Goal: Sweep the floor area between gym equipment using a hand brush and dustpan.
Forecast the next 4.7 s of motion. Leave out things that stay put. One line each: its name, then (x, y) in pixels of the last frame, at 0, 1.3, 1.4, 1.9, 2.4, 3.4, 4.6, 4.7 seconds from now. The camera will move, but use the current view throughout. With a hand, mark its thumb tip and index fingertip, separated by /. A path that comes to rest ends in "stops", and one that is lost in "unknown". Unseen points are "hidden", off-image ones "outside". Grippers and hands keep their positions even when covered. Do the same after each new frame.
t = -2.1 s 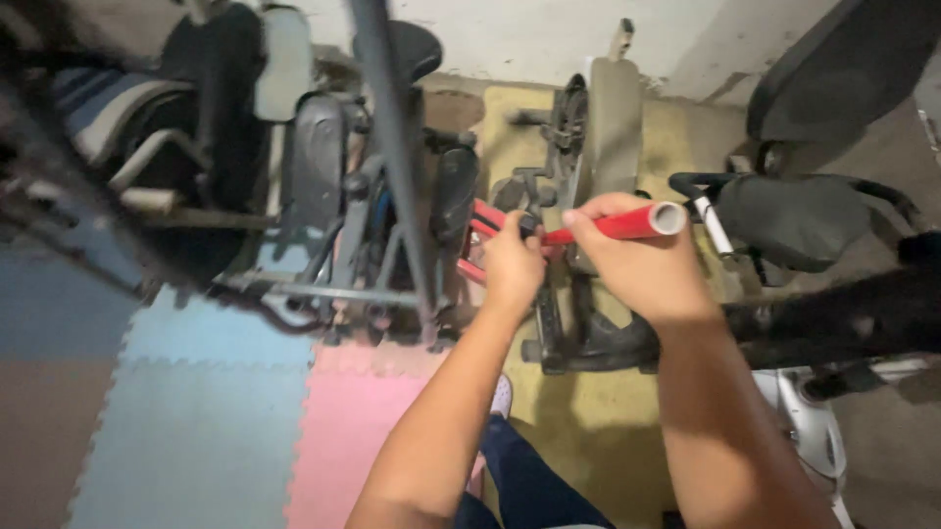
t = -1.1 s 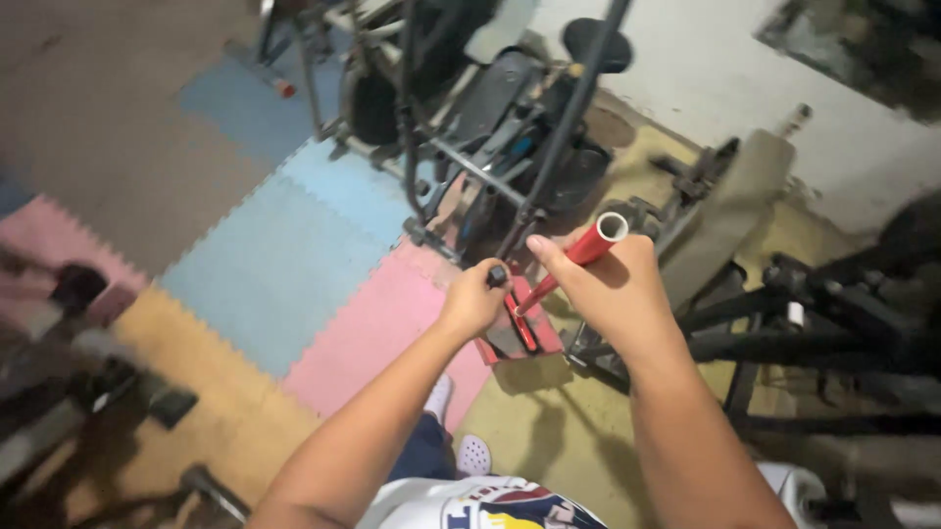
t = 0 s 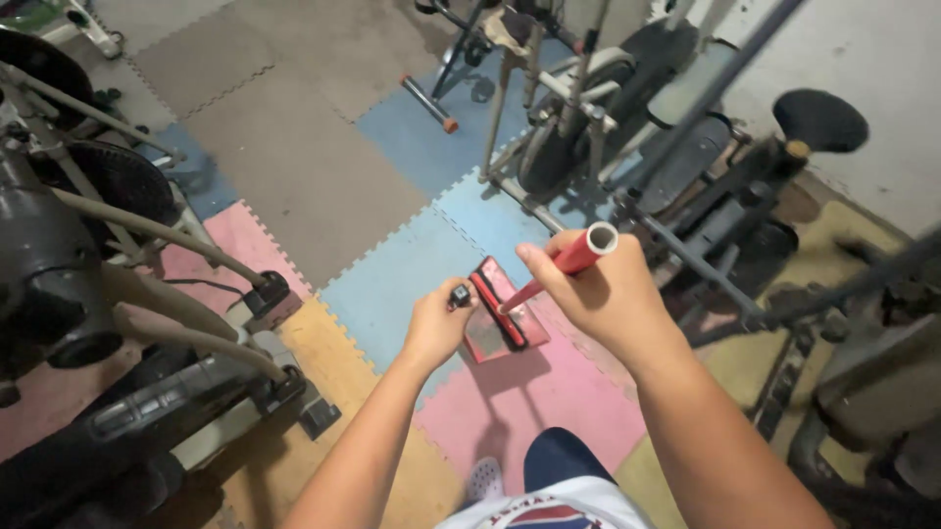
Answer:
red long-handled broom: (532, 288) (400, 66) (393, 67) (344, 74) (360, 90) (365, 96) (410, 124) (416, 131)
red dustpan with upright handle: (493, 323) (408, 177) (405, 173) (378, 176) (389, 182) (367, 164) (381, 182) (381, 182)
left hand: (476, 305)/(476, 295) (378, 152)/(378, 146) (373, 151)/(373, 145) (353, 154)/(354, 152) (373, 160)/(374, 156) (383, 139)/(389, 134) (425, 122)/(443, 101) (430, 136)/(452, 112)
right hand: (525, 255)/(544, 275) (381, 62)/(394, 73) (376, 65)/(387, 76) (340, 71)/(346, 80) (358, 84)/(363, 97) (364, 86)/(373, 99) (420, 88)/(426, 103) (428, 92)/(434, 108)

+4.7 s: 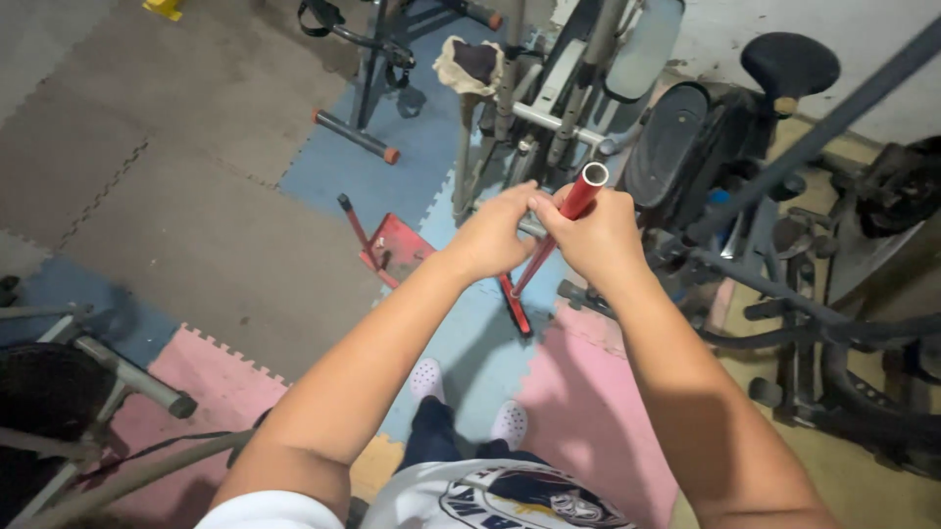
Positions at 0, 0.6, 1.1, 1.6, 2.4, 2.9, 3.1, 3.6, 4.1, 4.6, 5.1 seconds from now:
red long-handled broom: (538, 256) (609, 237) (556, 248) (568, 255) (586, 234) (596, 207) (590, 201) (596, 199) (585, 235) (579, 263) (594, 264)
left hand: (534, 241)/(550, 202) (585, 259)/(580, 256) (545, 260)/(567, 253) (558, 264)/(577, 260) (593, 282)/(602, 280) (596, 252)/(600, 251) (594, 251)/(610, 243) (579, 232)/(603, 204) (557, 253)/(588, 220) (541, 247)/(581, 220) (529, 265)/(568, 235)
right hand: (537, 203)/(553, 221) (587, 235)/(598, 217) (585, 245)/(576, 235) (584, 250)/(564, 257) (620, 296)/(602, 301) (612, 271)/(601, 260) (597, 272)/(596, 263) (576, 243)/(574, 245) (570, 296)/(572, 290) (576, 298)/(579, 314) (597, 313)/(586, 318)

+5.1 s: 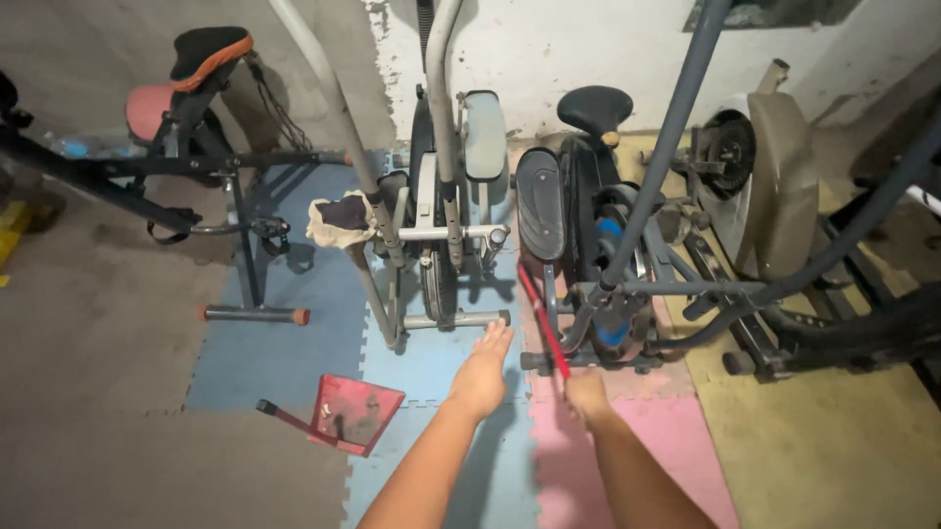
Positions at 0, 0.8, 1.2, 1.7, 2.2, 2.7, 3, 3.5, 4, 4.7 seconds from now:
red long-handled broom: (547, 331) (548, 343) (501, 383) (509, 355) (493, 358) (484, 384) (487, 339) (462, 345) (391, 360) (380, 339)
red dustpan with upright handle: (350, 413) (350, 413) (350, 413) (350, 413) (350, 413) (350, 413) (350, 413) (350, 413) (350, 413) (336, 383)
left hand: (487, 378)/(509, 329) (510, 377)/(529, 327) (475, 381)/(488, 339) (455, 371)/(468, 327) (446, 368)/(460, 324) (455, 370)/(467, 325) (443, 368)/(449, 325) (388, 376)/(389, 332) (332, 372)/(326, 334) (327, 416)/(297, 374)
right hand: (573, 378)/(566, 385) (565, 388)/(558, 385) (533, 413)/(531, 412) (540, 390)/(542, 387) (548, 391)/(541, 393) (510, 393)/(510, 399) (525, 334)/(523, 335) (455, 357)/(463, 354) (400, 330)/(401, 347) (384, 351)/(382, 354)

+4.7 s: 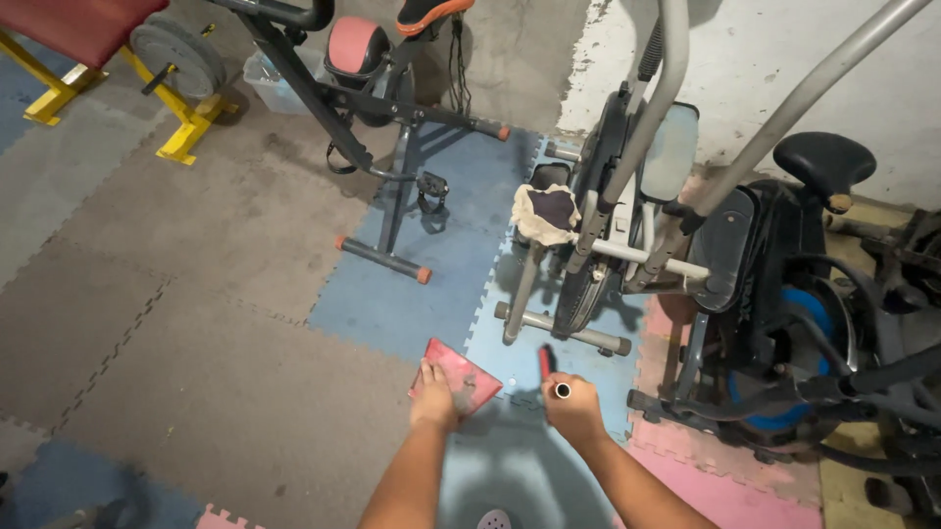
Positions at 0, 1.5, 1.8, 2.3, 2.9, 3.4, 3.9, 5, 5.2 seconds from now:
red long-handled broom: (550, 373) (482, 417) (497, 389) (484, 404) (501, 385) (464, 471) (496, 398) (479, 421) (478, 472)
red dustpan with upright handle: (459, 382) (451, 410) (448, 406) (440, 387) (443, 445) stops
left hand: (451, 416)/(431, 365) (407, 401)/(407, 399) (415, 407)/(405, 398) (426, 427)/(427, 406) (401, 460)/(399, 445) (404, 455)/(396, 436) (411, 469)/(405, 465) (410, 491)/(404, 477) (411, 485)/(406, 473)
right hand: (551, 388)/(548, 390) (487, 429)/(479, 430) (532, 389)/(521, 390) (498, 414)/(490, 413) (508, 410)/(500, 404) (487, 463)/(477, 470) (523, 412)/(513, 408) (498, 447)/(490, 448) (492, 478)/(486, 484)

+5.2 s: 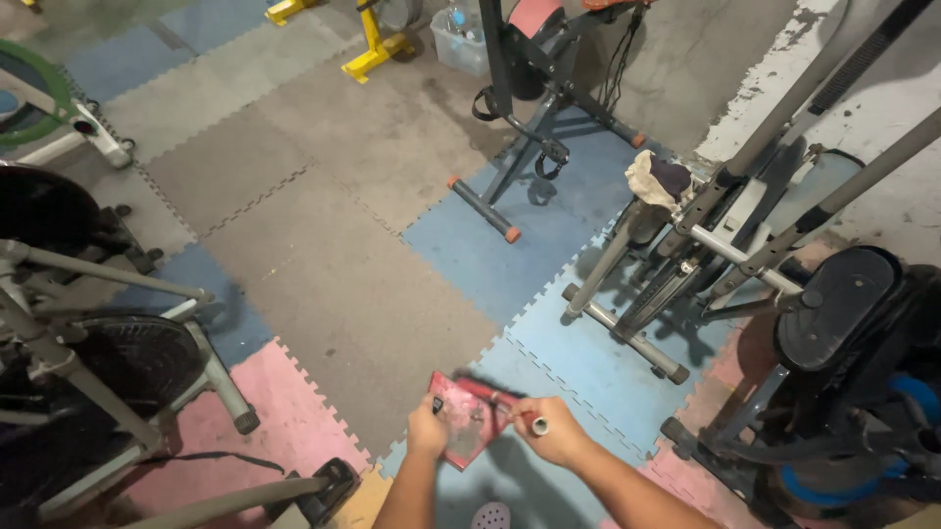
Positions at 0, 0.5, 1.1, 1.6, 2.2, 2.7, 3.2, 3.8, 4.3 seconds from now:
red long-handled broom: (512, 410) (542, 354) (580, 269) (587, 174) (498, 108) (462, 96) (467, 95) (541, 105) (578, 109)
red dustpan with upright handle: (465, 419) (466, 386) (481, 326) (499, 249) (438, 170) (416, 140) (411, 157) (441, 162) (475, 188)
left hand: (441, 412)/(440, 401) (435, 387)/(437, 370) (441, 323)/(443, 310) (452, 233)/(452, 220) (394, 163)/(396, 151) (388, 130)/(396, 124) (375, 141)/(384, 137) (400, 156)/(407, 148) (432, 170)/(436, 157)
right hand: (522, 420)/(515, 423) (580, 358)/(566, 351) (620, 278)/(615, 265) (621, 164)/(612, 156) (536, 107)/(529, 106) (496, 98)/(498, 98) (505, 98)/(505, 102) (581, 110)/(579, 108) (622, 114)/(617, 112)

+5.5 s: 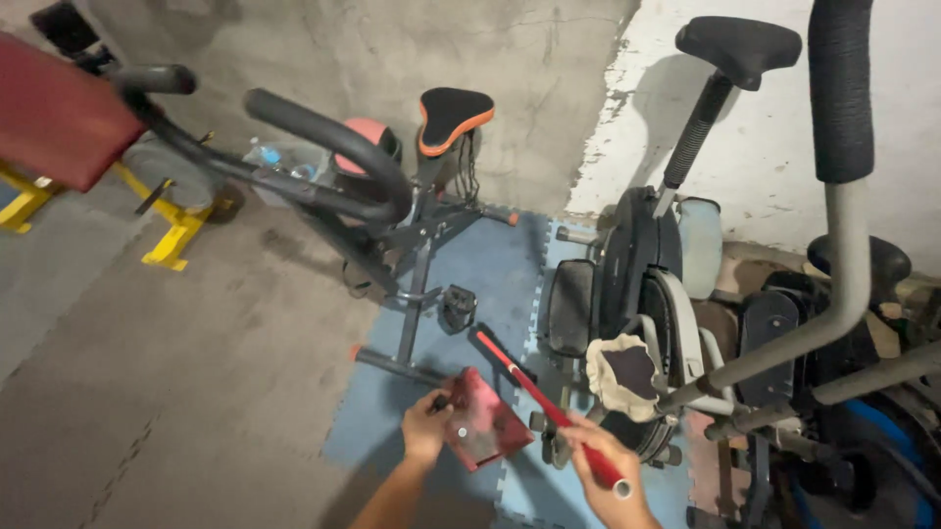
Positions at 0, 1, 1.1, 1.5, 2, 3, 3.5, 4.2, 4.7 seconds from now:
red long-handled broom: (545, 403) (488, 421) (483, 425) (521, 415) (529, 425) (497, 488) (473, 503) (450, 463) (447, 457)
red dustpan with upright handle: (481, 420) (466, 414) (465, 414) (460, 439) (479, 467) (456, 472) (430, 488) (404, 497) (430, 453)
left hand: (448, 413)/(450, 399) (462, 427)/(466, 409) (460, 428)/(464, 410) (454, 445)/(461, 430) (465, 438)/(472, 426) (448, 466)/(445, 450) (417, 481)/(415, 471) (384, 464)/(394, 451) (416, 449)/(416, 439)
right hand: (573, 452)/(563, 437) (489, 462)/(483, 455) (492, 469)/(486, 463) (521, 449)/(516, 443) (578, 433)/(571, 424) (540, 501)/(530, 496) (466, 528)/(465, 520) (475, 475)/(470, 465) (450, 478)/(443, 474)

